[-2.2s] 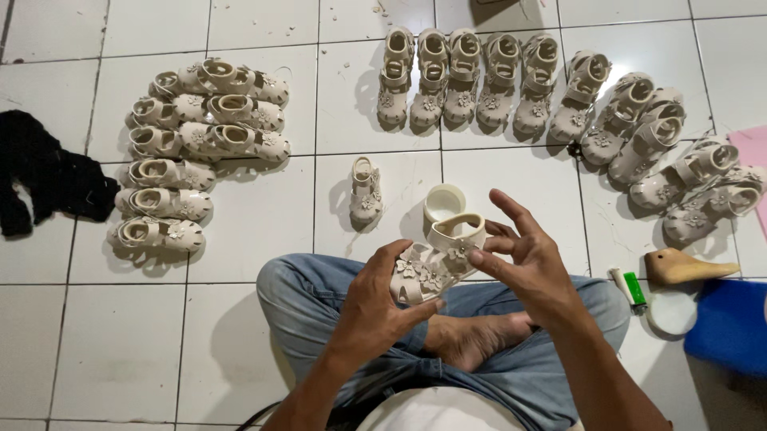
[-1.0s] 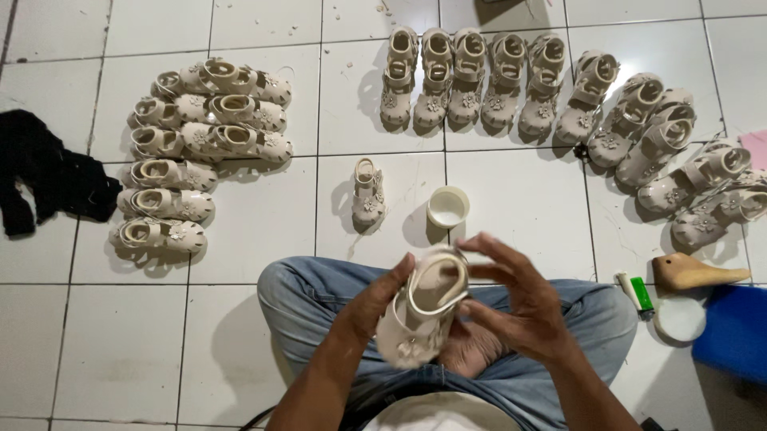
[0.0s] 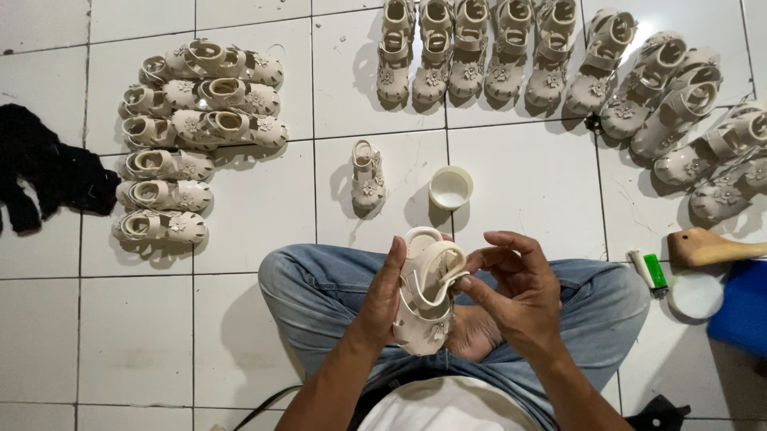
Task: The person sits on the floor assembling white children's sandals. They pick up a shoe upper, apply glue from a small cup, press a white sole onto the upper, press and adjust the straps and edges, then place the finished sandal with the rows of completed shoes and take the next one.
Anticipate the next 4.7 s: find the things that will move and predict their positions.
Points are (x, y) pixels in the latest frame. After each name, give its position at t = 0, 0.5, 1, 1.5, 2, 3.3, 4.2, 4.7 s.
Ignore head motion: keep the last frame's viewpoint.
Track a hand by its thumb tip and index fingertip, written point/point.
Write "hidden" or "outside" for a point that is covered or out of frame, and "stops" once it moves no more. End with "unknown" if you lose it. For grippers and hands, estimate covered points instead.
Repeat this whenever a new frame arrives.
white children's sandal with flowers: (425, 293) (446, 286) (419, 276) (420, 317) (420, 334) (425, 351) (448, 259) (448, 253)
left hand: (393, 239)/(444, 244) (404, 235)/(459, 235) (368, 215)/(433, 220) (380, 244)/(457, 263) (380, 260)/(457, 280) (430, 263)/(485, 305) (402, 252)/(428, 238) (434, 267)/(417, 233)
right hand: (464, 284)/(484, 237) (490, 278)/(527, 273) (473, 287)/(508, 226) (474, 317)/(501, 256) (469, 322)/(495, 275) (487, 352)/(438, 272) (489, 260)/(510, 196) (477, 260)/(507, 200)

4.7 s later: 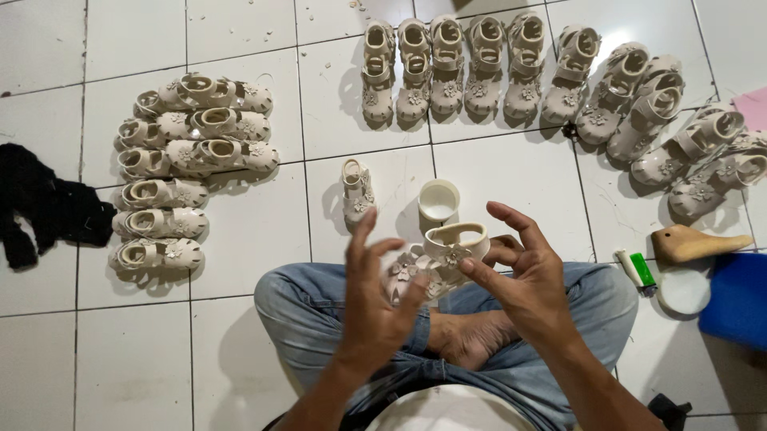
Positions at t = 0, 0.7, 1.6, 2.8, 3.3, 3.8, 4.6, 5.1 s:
white children's sandal with flowers: (436, 263) (440, 253) (403, 286) (427, 296) (432, 312) (432, 321) (428, 317) (424, 316)
left hand: (423, 277)/(404, 246) (443, 268)/(435, 263) (400, 281)/(401, 285) (421, 291)/(422, 291) (428, 309)/(437, 303) (428, 316)/(434, 314) (422, 314)/(425, 313) (424, 314)/(424, 317)
right hand: (464, 269)/(489, 210) (463, 268)/(488, 216) (429, 223)/(442, 192) (471, 293)/(436, 276) (476, 308)/(439, 298) (485, 331)/(455, 319) (495, 331)/(464, 326) (470, 321)/(436, 313)

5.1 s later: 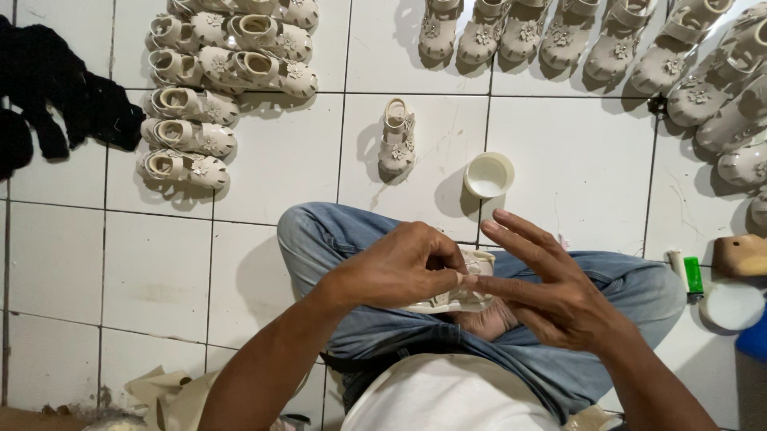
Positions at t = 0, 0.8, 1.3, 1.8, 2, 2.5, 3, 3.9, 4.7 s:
white children's sandal with flowers: (458, 285) (458, 265) (448, 245) (451, 259) (452, 263) (468, 227) (452, 223) (392, 198) (411, 186)
left hand: (459, 283)/(456, 285) (456, 268)/(461, 265) (452, 258)/(438, 216) (462, 271)/(459, 235) (456, 305)/(457, 239) (421, 232)/(402, 182) (432, 190)/(440, 177) (354, 173)/(383, 171) (375, 161)/(404, 158)
right hand: (505, 299)/(473, 284) (513, 279)/(524, 229) (487, 256)/(517, 198) (486, 256)/(512, 200) (496, 258)/(519, 204) (509, 242)/(559, 186) (487, 265)/(548, 222) (455, 161)/(470, 139) (495, 215)/(494, 203)

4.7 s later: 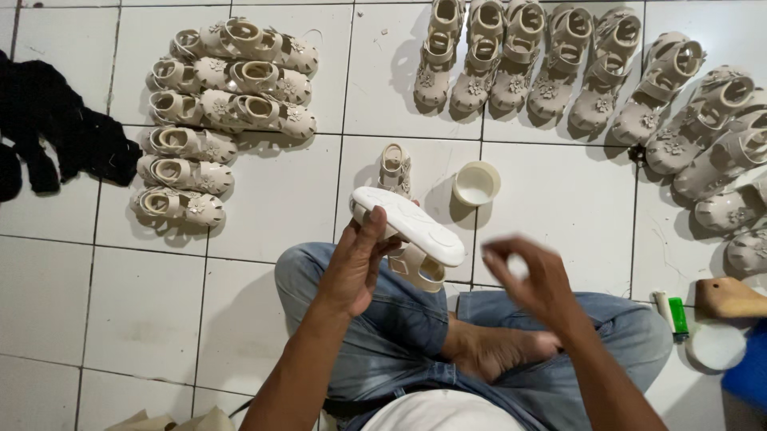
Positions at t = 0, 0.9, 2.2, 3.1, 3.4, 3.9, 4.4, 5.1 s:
white children's sandal with flowers: (409, 235) (429, 254) (390, 247) (423, 254) (426, 258) (426, 257) (410, 254) (409, 249)
left hand: (375, 213)/(401, 205) (404, 236)/(417, 218) (356, 225)/(374, 215) (399, 234)/(411, 219) (402, 240)/(413, 221) (402, 240)/(412, 222) (383, 236)/(395, 222) (380, 231)/(394, 219)
right hand: (488, 259)/(486, 246) (466, 306)/(463, 291) (443, 211)/(461, 191) (465, 312)/(454, 285) (468, 306)/(470, 303) (475, 315)/(463, 293) (479, 218)/(487, 202) (486, 281)/(480, 262)

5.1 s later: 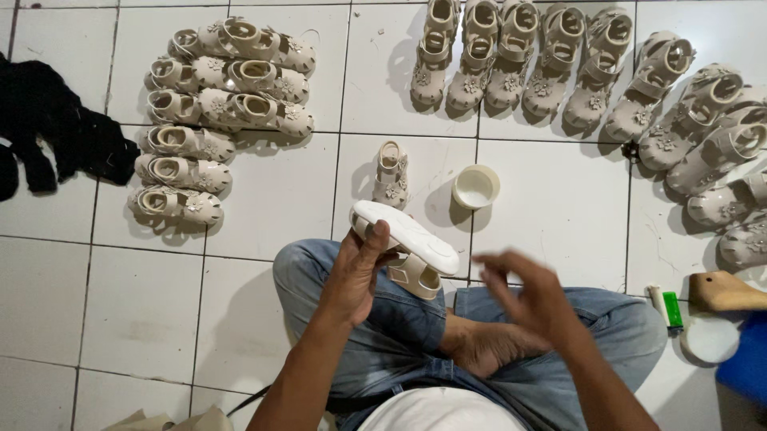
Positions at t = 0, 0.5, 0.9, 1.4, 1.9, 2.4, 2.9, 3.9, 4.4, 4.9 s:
white children's sandal with flowers: (406, 245) (424, 251) (425, 253) (428, 254) (428, 255) (442, 255) (466, 257) (452, 257) (482, 239) (490, 256)
left hand: (378, 226)/(391, 216) (399, 235)/(410, 219) (403, 237)/(411, 219) (407, 236)/(415, 221) (411, 237)/(417, 224) (391, 238)/(397, 224) (468, 310)/(461, 273) (416, 248)/(453, 253) (445, 249)/(458, 230) (414, 188)/(369, 154)
right hand: (483, 277)/(477, 258) (464, 303)/(462, 289) (473, 303)/(462, 286) (475, 307)/(459, 287) (479, 309)/(467, 292) (462, 285)/(491, 244) (495, 241)/(508, 203) (521, 237)/(534, 213) (470, 269)/(526, 235) (510, 284)/(539, 248)

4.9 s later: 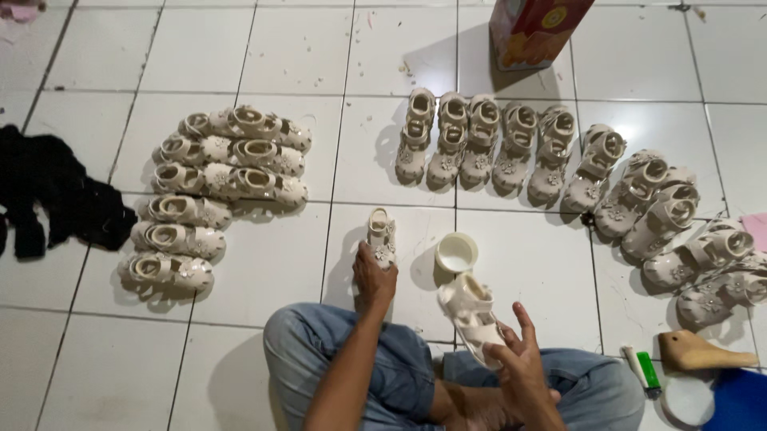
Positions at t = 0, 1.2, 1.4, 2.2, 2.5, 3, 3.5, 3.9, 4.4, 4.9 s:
white children's sandal with flowers: (472, 318) (453, 323) (445, 325) (402, 307) (389, 210) (376, 147) stops
white children's sandal with flowers: (381, 239) (404, 270) (402, 272) (380, 252) (381, 173) (392, 115) stops
white children's sandal with flowers: (270, 186) (270, 186) (270, 186) (270, 186) (270, 186) (270, 186) (270, 186) (268, 194) (256, 282) (265, 286)
left hand: (399, 254)/(357, 223) (344, 242)/(400, 242) (356, 264)/(398, 246) (342, 241)/(388, 230) (387, 279)/(357, 247) (386, 291)/(361, 261) (352, 235)/(341, 227) (251, 204)/(255, 200) (252, 271)/(247, 263) (248, 159)/(248, 142)
right hand: (492, 347)/(517, 310) (472, 351)/(502, 298) (452, 353)/(488, 300) (400, 278)/(383, 224) (388, 183)/(372, 131) (375, 137)/(377, 89) (381, 279)/(392, 249) (363, 282)/(384, 242) (364, 273)/(383, 237) (359, 259)/(379, 223)

